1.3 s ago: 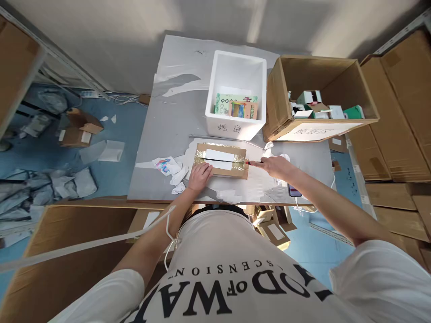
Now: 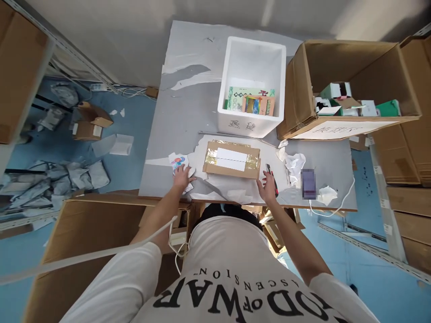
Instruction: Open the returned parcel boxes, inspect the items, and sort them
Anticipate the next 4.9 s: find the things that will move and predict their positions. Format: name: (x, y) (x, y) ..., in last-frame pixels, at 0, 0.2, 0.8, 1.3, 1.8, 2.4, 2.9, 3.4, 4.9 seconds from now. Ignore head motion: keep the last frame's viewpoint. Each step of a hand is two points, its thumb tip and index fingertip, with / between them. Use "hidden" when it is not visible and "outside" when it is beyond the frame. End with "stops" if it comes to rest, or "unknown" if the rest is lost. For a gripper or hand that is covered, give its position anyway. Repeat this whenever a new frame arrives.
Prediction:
small taped cardboard parcel: (232, 160) (232, 160) (232, 160) (232, 160) (265, 174) (329, 202) (278, 304) stops
crumpled paper with colorful print: (180, 164) (184, 169) (181, 197) (193, 194) (206, 179) (258, 203) (284, 235) (291, 229) hidden
left hand: (196, 178)/(191, 168) (188, 177)/(187, 175) (184, 191)/(180, 175) (195, 195)/(193, 190) (205, 177)/(204, 170) (254, 198)/(254, 190) (281, 242)/(283, 233) (287, 224)/(287, 211) (279, 150)/(277, 147)

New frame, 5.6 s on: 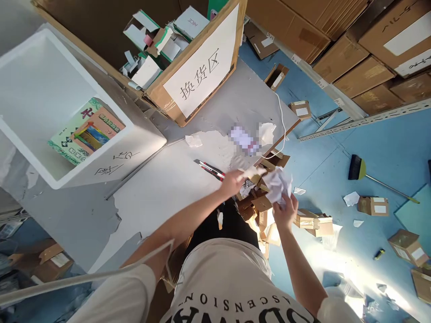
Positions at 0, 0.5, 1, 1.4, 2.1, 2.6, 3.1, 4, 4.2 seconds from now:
large crumpled white paper: (277, 184) (281, 213) hidden hidden hidden hidden hidden hidden hidden
larger taped cardboard parcel with white labels: hidden hidden hidden hidden hidden (178, 263) (178, 263) (182, 254) (178, 262)
left hand: (243, 177)/(244, 177) (266, 218)/(265, 198) (248, 205)/(247, 192) (180, 229)/(178, 221) (137, 307)/(125, 312) outside outside unknown
right hand: (273, 202)/(276, 195) (275, 219)/(279, 213) (269, 200)/(273, 190) (241, 160)/(244, 150) (175, 187)/(172, 166) outside outside/(137, 321) (179, 246)/(187, 243) (181, 246)/(185, 246)

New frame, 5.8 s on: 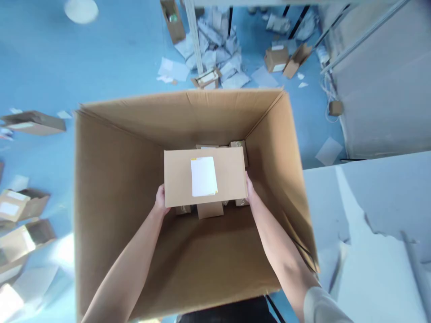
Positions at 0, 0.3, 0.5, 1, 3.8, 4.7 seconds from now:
larger taped cardboard parcel with white labels: (205, 176) (204, 202) (208, 234) (221, 276) outside outside
left hand: (167, 180)/(175, 183) (113, 220)/(158, 210) (77, 288)/(143, 253) outside/(145, 289) outside outside/(375, 301)
right hand: (244, 170)/(231, 176) (277, 205)/(249, 200) (311, 262)/(267, 233) outside/(304, 296) outside unknown

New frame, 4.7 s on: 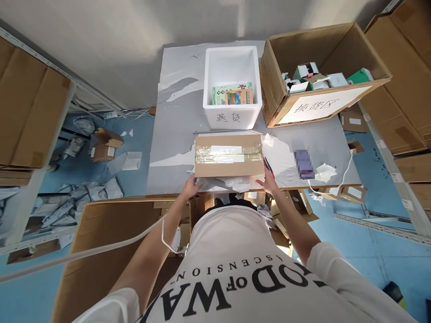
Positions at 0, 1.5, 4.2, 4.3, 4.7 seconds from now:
left hand: (206, 181)/(203, 173) (194, 156)/(199, 161) (200, 167)/(200, 168) (200, 162)/(200, 168) (202, 154)/(201, 164)

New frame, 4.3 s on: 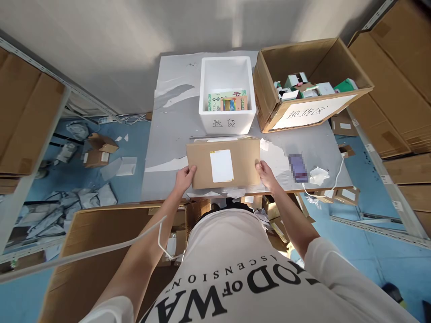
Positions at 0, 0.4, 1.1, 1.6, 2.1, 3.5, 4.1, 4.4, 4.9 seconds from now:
red and black utility knife: hidden hidden (264, 173) (266, 166) (267, 159) (277, 152) (264, 165) (267, 163) (273, 175)
left hand: (196, 168)/(196, 173) (198, 160)/(197, 169) (202, 183)/(201, 185) (194, 166)/(194, 172) (211, 183)/(207, 170) (213, 180)/(211, 169) unknown
right hand: (256, 164)/(255, 166) (252, 157)/(253, 165) (249, 180)/(250, 173) (255, 162)/(256, 169) (265, 163)/(268, 162) (285, 161)/(276, 151) (268, 172)/(270, 161) (268, 170)/(270, 159) (276, 185)/(272, 172)

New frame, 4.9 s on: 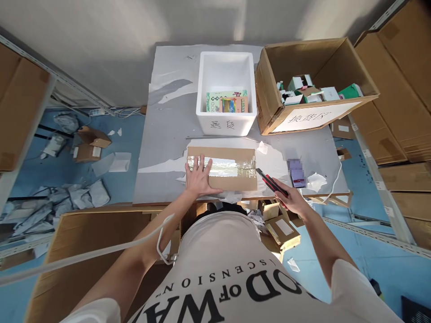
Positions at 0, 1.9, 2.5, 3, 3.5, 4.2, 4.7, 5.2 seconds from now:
red and black utility knife: (271, 183) (265, 158) (246, 199) (265, 156) (259, 169) (257, 178) (262, 194) (261, 173)
larger taped cardboard parcel with white labels: (222, 168) (222, 164) (220, 165) (220, 159) (211, 163) stops
left hand: (220, 188)/(211, 160) (194, 158)/(195, 153) (212, 132)/(213, 131) (182, 152)/(183, 150) (206, 181)/(200, 160) (218, 189)/(210, 163) (218, 189)/(209, 162) (215, 187)/(213, 173)
right hand: (274, 194)/(271, 179) (260, 164)/(261, 164) (248, 201)/(247, 198) (264, 159)/(263, 159) (257, 171)/(260, 162) (257, 182)/(260, 168) (264, 200)/(260, 185) (263, 185)/(266, 175)

